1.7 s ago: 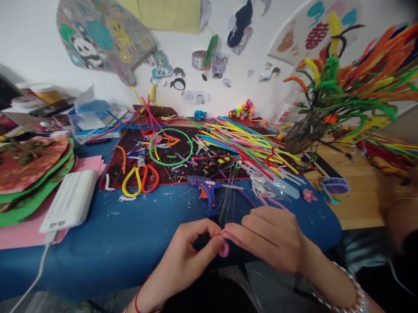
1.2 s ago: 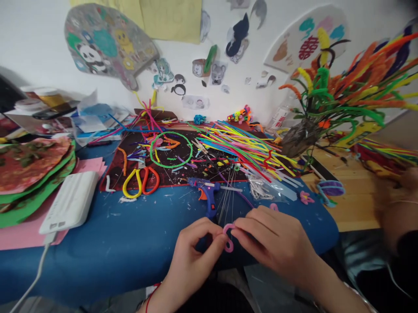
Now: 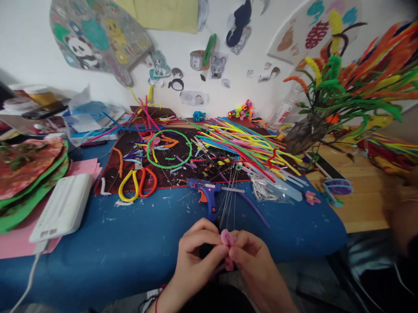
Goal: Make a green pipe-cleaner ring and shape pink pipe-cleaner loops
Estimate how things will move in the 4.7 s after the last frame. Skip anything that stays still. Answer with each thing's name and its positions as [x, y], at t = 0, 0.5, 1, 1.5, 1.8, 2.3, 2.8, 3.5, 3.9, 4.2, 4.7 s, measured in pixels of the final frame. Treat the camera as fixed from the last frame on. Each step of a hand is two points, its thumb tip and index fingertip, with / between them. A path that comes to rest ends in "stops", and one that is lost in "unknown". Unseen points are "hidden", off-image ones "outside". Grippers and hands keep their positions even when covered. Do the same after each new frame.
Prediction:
pink pipe cleaner: [228, 243] [223, 234] [218, 239] [219, 250] [228, 248] [228, 237] [231, 233] [226, 233] [225, 229] [221, 231] [219, 240]
left hand: [224, 243]/[229, 249] [218, 234]/[221, 242] [213, 239]/[212, 249] [215, 228]/[221, 239] [234, 239]/[231, 243] [229, 231]/[229, 233] [231, 247]/[228, 236] [224, 236]/[228, 243] [220, 233]/[224, 242] [217, 228]/[220, 229] [224, 234]/[221, 243]
right hand: [228, 251]/[235, 260] [225, 240]/[229, 239] [223, 243]/[225, 240] [225, 248]/[224, 247] [232, 245]/[234, 249] [233, 236]/[232, 239] [233, 230]/[232, 237] [227, 235]/[221, 236] [227, 232]/[221, 235] [227, 234]/[220, 237] [219, 241]/[215, 247]

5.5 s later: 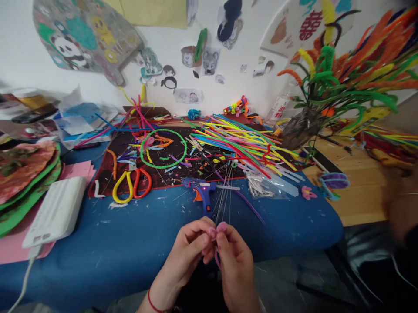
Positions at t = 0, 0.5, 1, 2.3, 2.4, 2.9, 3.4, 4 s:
pink pipe cleaner: [217, 231] [208, 226] [207, 227] [209, 236] [212, 239] [213, 246] [200, 236] [191, 228]
left hand: [209, 234]/[214, 239] [200, 231]/[203, 236] [200, 225]/[199, 237] [205, 234]/[200, 247] [209, 238]/[202, 249] [213, 246]/[215, 243] [201, 233]/[200, 235] [197, 231]/[198, 234]
right hand: [218, 233]/[212, 237] [209, 228]/[204, 233] [206, 229]/[203, 233] [209, 238]/[206, 244] [212, 241]/[209, 247] [213, 247]/[212, 254] [208, 231]/[200, 234] [201, 225]/[197, 230]

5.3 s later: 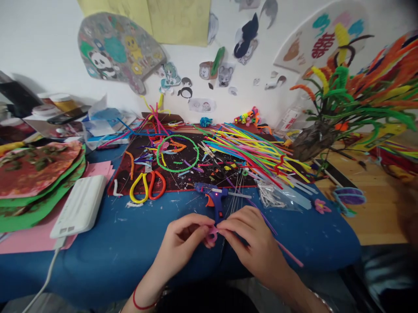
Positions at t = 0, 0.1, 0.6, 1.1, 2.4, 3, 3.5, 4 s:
pink pipe cleaner: [213, 231] [215, 233] [217, 232] [156, 241] [189, 238] [193, 222] [194, 222] [196, 224]
blue hot glue gun: [215, 194] [215, 194] [215, 194] [216, 195] [248, 191] [298, 209] [266, 202] [241, 206]
left hand: [210, 227]/[214, 225] [213, 234]/[216, 231] [215, 234]/[217, 229] [150, 245]/[150, 246] [187, 237]/[188, 245] [189, 223]/[198, 221] [191, 224]/[198, 225] [186, 228]/[200, 225]
right hand: [223, 228]/[218, 232] [224, 228]/[219, 231] [233, 223]/[222, 221] [225, 204]/[231, 217] [246, 196]/[240, 209] [287, 207]/[284, 211] [247, 207]/[249, 209] [233, 212]/[234, 215]

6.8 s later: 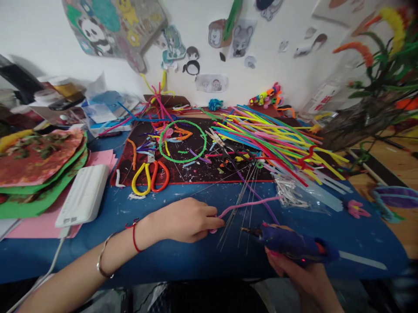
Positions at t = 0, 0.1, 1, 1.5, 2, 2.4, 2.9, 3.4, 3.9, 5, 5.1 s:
pink pipe cleaner: [218, 219] [215, 215] [204, 224] stops
blue hot glue gun: hidden hidden [268, 236] [239, 254] [227, 251] [251, 234] [249, 226] [245, 222] [245, 223] [248, 225] [255, 222]
left hand: [211, 228]/[223, 228] [210, 226]/[218, 226] [204, 224]/[211, 228] [205, 222]/[208, 227] [202, 229]/[207, 229] [200, 226]/[207, 228] [200, 226]/[205, 228] [200, 225]/[203, 228] [199, 225]/[202, 229] stops

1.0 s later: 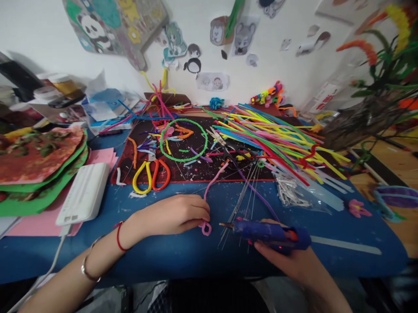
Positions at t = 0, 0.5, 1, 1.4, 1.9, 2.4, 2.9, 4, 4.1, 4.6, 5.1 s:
blue hot glue gun: [270, 235] [240, 251] [227, 248] [250, 230] [248, 223] [243, 219] [243, 221] [246, 223] [253, 220] [284, 209] [229, 202]
left hand: [206, 223]/[213, 226] [206, 221]/[209, 225] [203, 228]/[208, 228] [201, 225]/[209, 227] [201, 225]/[206, 227] [201, 224]/[204, 227] [201, 224]/[203, 227] [200, 225]/[204, 231] [200, 225]/[204, 230] [198, 226]/[202, 232] [198, 229]/[201, 234]
right hand: [256, 242]/[257, 240] [237, 269]/[229, 256] [234, 266]/[232, 261] [241, 249]/[235, 239] [242, 233]/[243, 230] [240, 230]/[238, 228] [242, 231]/[238, 225] [245, 230]/[241, 232] [246, 227]/[244, 228] [264, 208]/[269, 210] [230, 214]/[241, 205]

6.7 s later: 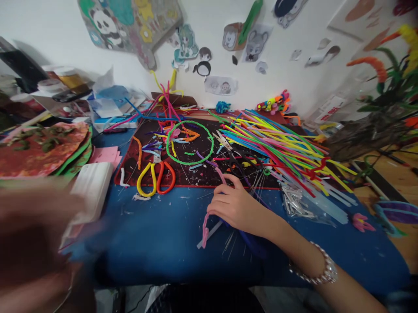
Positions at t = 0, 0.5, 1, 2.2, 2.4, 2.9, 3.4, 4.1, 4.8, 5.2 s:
pink pipe cleaner: [206, 230] [218, 224] [221, 240] [233, 248] [233, 248] [232, 248] [239, 245] [240, 243] [238, 241] [243, 253]
right hand: [210, 208]/[208, 211] [247, 208]/[229, 207] [251, 230]/[234, 225] [258, 247]/[246, 242] [251, 243]/[244, 241] [248, 241]/[245, 243] [259, 247]/[254, 253] [258, 251]/[253, 257] [254, 246]/[250, 253] [261, 258]/[258, 264]

